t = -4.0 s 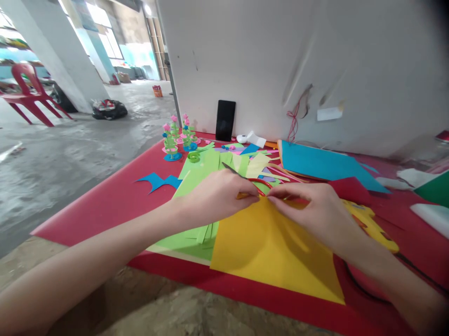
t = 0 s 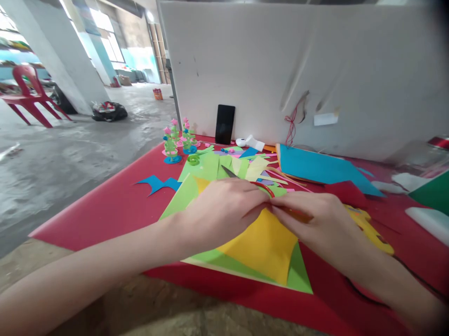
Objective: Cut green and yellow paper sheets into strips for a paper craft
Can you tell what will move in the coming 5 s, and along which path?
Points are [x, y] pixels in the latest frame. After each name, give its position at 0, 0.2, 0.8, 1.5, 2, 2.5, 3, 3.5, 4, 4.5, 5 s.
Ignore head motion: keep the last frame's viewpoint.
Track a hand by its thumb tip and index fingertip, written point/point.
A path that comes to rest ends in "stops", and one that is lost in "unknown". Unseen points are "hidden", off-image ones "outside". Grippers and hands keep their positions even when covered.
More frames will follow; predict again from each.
yellow paper sheet: [258, 238] [253, 236] [250, 229] [282, 180] [272, 169] [271, 205] [272, 160] [290, 164] [278, 168] [259, 199] [260, 197]
left hand: [261, 203]/[265, 208] [245, 189]/[248, 193] [253, 195]/[259, 197] [207, 120]/[227, 140] [249, 169]/[252, 172] [271, 194]/[272, 191] [203, 138]/[210, 137] [225, 150]/[215, 127] [236, 133]/[258, 138] [241, 158]/[250, 150] [236, 153]/[239, 161]
right hand: [273, 207]/[266, 211] [278, 201]/[271, 207] [277, 204]/[268, 205] [333, 160]/[330, 155] [316, 162]/[314, 148] [278, 201]/[280, 165] [359, 144]/[359, 138] [343, 148]/[342, 142] [324, 154]/[317, 151] [322, 154]/[311, 145] [320, 165]/[315, 160]

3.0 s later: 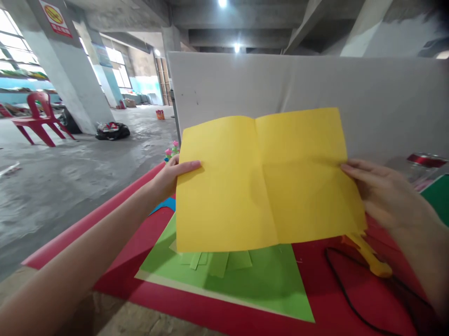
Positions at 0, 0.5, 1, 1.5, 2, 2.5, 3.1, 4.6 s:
yellow paper sheet: [264, 182] [281, 184] [268, 191] [253, 220] [254, 218] [250, 222] [241, 291] [237, 285]
left hand: [202, 164]/[208, 162] [222, 173]/[213, 151] [229, 162]/[250, 164] [235, 183]/[243, 174] [231, 177]/[234, 183] [225, 179]/[228, 186] [253, 239]/[246, 249] [254, 230]/[246, 235]
right hand: [339, 167]/[338, 162] [325, 171]/[324, 165] [307, 178]/[302, 174] [306, 178]/[297, 169] [302, 189]/[299, 184] [312, 183]/[308, 183] [265, 233]/[259, 235] [287, 221]/[287, 225]

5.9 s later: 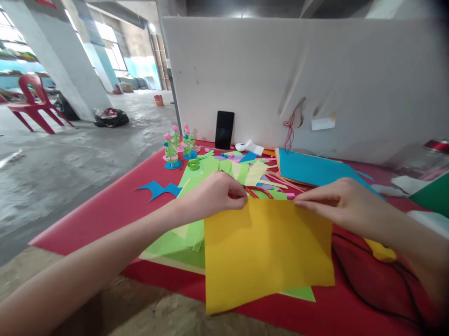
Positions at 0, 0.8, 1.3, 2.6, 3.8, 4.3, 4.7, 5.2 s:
yellow paper sheet: [267, 250] [299, 186] [287, 187] [250, 195] [289, 209] [263, 224] [267, 215] [235, 247]
left hand: [242, 199]/[243, 206] [236, 184]/[242, 169] [240, 178]/[245, 198] [201, 172]/[210, 160] [212, 146]/[222, 142] unknown

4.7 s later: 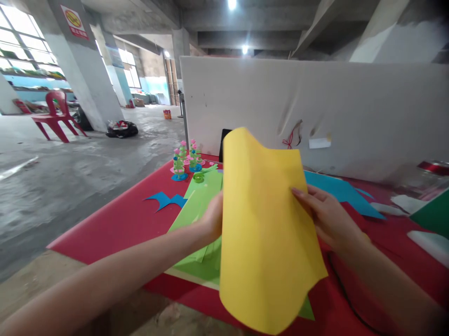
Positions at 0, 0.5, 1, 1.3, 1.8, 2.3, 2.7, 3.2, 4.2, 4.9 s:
yellow paper sheet: [267, 229] [237, 258] [238, 275] [241, 270] [236, 261] [238, 258] [236, 257] [240, 264] [233, 258] [236, 243]
left hand: [232, 190]/[244, 194] [196, 191]/[198, 179] [227, 200]/[228, 205] [233, 200]/[236, 205] [236, 208]/[237, 205] [237, 205]/[244, 209] [236, 204]/[242, 211] [228, 213]/[240, 211] [234, 202]/[243, 199] [239, 203]/[245, 207]
right hand: [292, 190]/[286, 179] [289, 225]/[283, 213] [288, 210]/[288, 192] [245, 204]/[239, 202] [249, 208]/[247, 206] [249, 208]/[247, 209] [250, 209]/[246, 209] [245, 211]/[244, 216] [248, 208]/[246, 206] [264, 191]/[264, 174]

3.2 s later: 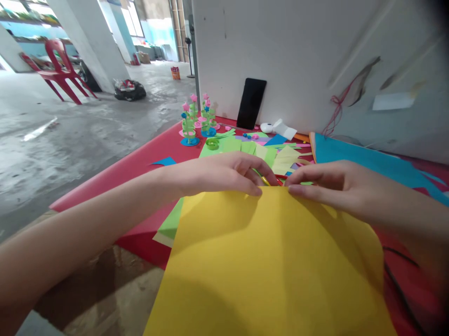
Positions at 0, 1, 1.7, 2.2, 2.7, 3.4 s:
yellow paper sheet: [279, 266] [275, 262] [313, 265] hidden [251, 124] [207, 164]
scissors with red and yellow handles: [275, 182] [275, 182] [275, 182] [275, 182] [275, 182] [275, 195]
left hand: [261, 191]/[280, 190] [279, 175]/[295, 171] [318, 177]/[318, 187] [285, 183]/[280, 187] unknown
right hand: [288, 190]/[283, 195] [300, 186]/[295, 182] unknown

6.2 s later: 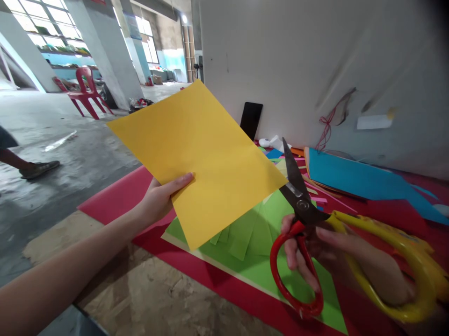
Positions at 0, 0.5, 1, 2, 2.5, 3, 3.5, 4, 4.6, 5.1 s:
yellow paper sheet: [200, 159] [201, 159] [198, 156] [167, 150] [144, 199] [212, 213] [259, 206] [272, 246] [254, 235] [256, 248]
scissors with red and yellow handles: [316, 222] [316, 226] [316, 228] [295, 203] [310, 227] [310, 227] [310, 227] hidden hidden hidden
left hand: [193, 174]/[190, 153] [192, 174]/[188, 153] [190, 170]/[186, 149] [193, 182]/[193, 173] unknown
right hand: [310, 229]/[286, 234] [309, 229]/[296, 249] [306, 230]/[292, 249] [293, 206]/[294, 200] [259, 174]/[258, 172] [283, 172]/[281, 166] [306, 155]/[301, 150] [319, 153]/[314, 153] [308, 194]/[299, 195] [324, 202]/[322, 216]

